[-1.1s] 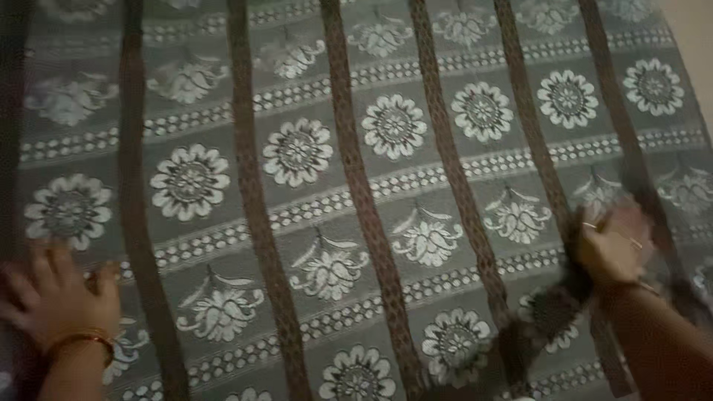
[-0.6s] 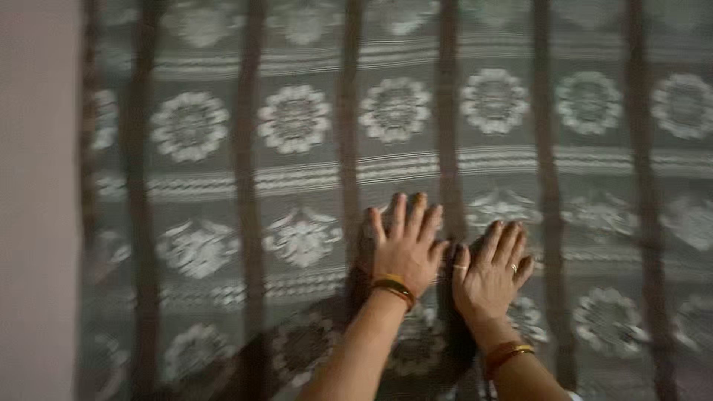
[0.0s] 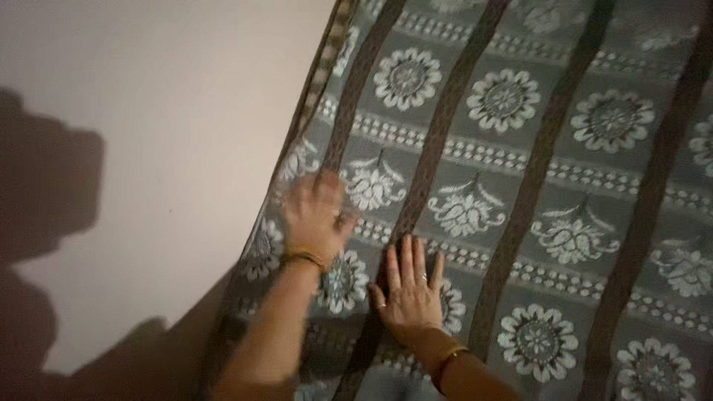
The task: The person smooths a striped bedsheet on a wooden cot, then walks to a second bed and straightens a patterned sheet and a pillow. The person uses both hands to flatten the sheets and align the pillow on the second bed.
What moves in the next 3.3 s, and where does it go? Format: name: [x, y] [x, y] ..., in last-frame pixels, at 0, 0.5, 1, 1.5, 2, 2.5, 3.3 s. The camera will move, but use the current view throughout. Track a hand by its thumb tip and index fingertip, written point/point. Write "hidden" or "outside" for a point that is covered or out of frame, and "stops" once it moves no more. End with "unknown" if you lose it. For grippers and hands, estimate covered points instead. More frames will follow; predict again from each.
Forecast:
grey striped floral bedsheet: [557, 111] [531, 172] [581, 221] [601, 277] outside outside outside
left hand: [356, 218]/[338, 179] [332, 296]/[307, 253] [473, 382]/[476, 335] [474, 381]/[481, 332] outside outside unknown
right hand: [374, 287]/[393, 245] outside outside/[471, 357] outside/[511, 389] outside outside unknown

